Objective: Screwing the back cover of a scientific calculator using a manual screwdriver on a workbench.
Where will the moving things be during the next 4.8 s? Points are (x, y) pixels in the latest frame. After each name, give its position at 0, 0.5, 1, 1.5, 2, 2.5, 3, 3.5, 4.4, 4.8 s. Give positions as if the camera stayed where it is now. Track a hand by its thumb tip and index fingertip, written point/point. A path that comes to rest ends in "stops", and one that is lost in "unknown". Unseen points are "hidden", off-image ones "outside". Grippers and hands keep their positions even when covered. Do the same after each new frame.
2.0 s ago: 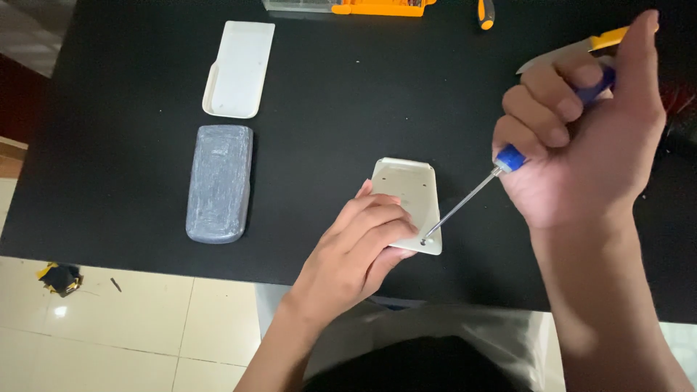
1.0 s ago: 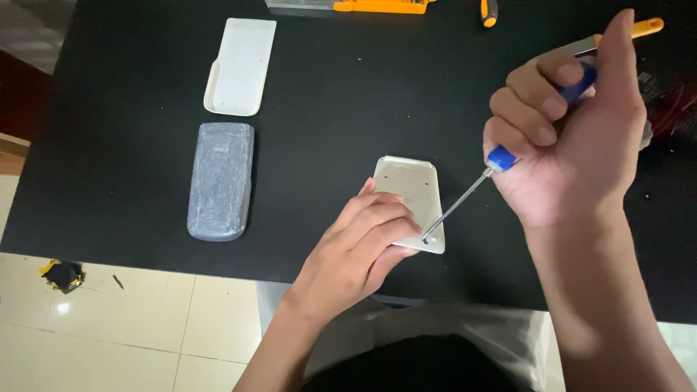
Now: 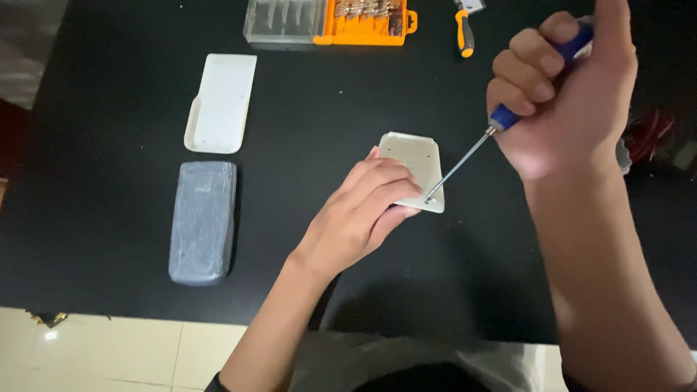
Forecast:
white scientific calculator: (409, 173) (414, 127) (415, 128) (418, 133) (416, 132) stops
blue-handled screwdriver: (509, 112) (502, 54) (492, 51) (483, 62) (476, 72) (475, 73) (469, 78) (464, 79) stops
left hand: (412, 209)/(416, 193) (417, 172)/(421, 150) (419, 178)/(422, 152) (423, 182)/(422, 153) (422, 180)/(422, 150) stops
right hand: outside/(563, 45) outside outside outside outside/(493, 1) outside/(489, 2) outside/(478, 9) outside/(472, 10) stops

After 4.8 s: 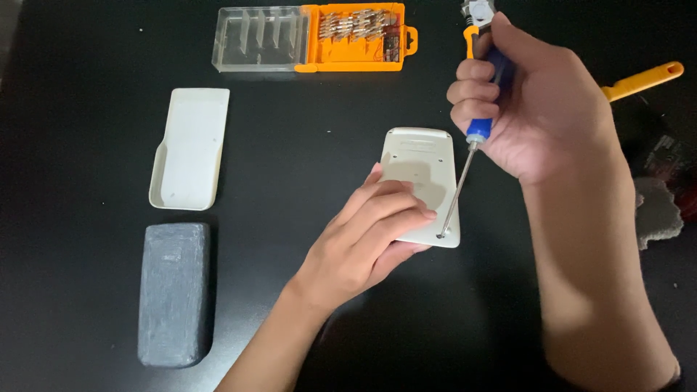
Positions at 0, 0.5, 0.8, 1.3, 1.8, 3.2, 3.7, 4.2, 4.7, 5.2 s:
blue-handled screwdriver: (479, 130) (475, 130) (473, 129) (494, 124) (483, 129) (477, 131) (505, 203) (583, 288) (554, 313) (538, 316)
left hand: (426, 246)/(424, 219) (425, 239)/(432, 224) (426, 231)/(439, 231) (425, 233)/(439, 232) (424, 241)/(431, 236) (423, 236)/(430, 235) (433, 239)/(436, 237) (420, 264)/(429, 261) (445, 269)/(446, 250) (448, 264)/(440, 267)
right hand: (493, 18)/(486, 48) (487, 19)/(481, 52) (487, 20)/(479, 51) (518, 6)/(511, 40) (502, 9)/(496, 45) (493, 14)/(482, 47) (562, 107)/(534, 97) (666, 232)/(643, 222) (569, 238)/(569, 227) (507, 247)/(520, 230)

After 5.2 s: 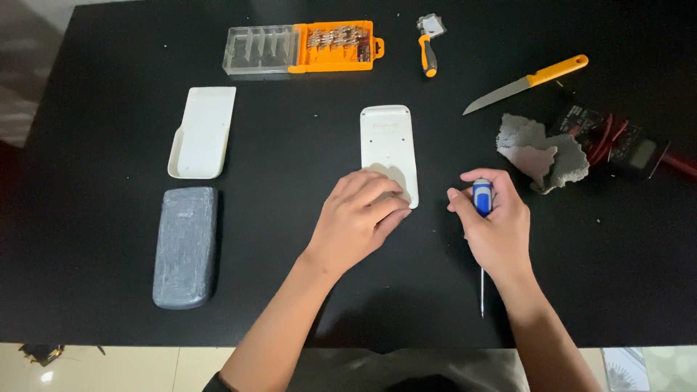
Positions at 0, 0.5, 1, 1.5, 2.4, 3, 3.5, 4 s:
blue-handled screwdriver: (482, 246) (482, 246) (483, 248) (482, 246) (482, 245) (514, 187) (474, 194) (469, 194)
left hand: (408, 207)/(402, 210) (407, 208)/(402, 208) (408, 209)/(408, 206) (408, 201)/(406, 199) (406, 215)/(403, 186) (404, 212)/(406, 193) stops
right hand: (454, 193)/(464, 180) (454, 193)/(462, 180) (455, 193)/(463, 182) (455, 193)/(462, 181) (456, 192)/(463, 180) (573, 166)/(578, 164) (499, 178)/(523, 166) (494, 178)/(517, 165)

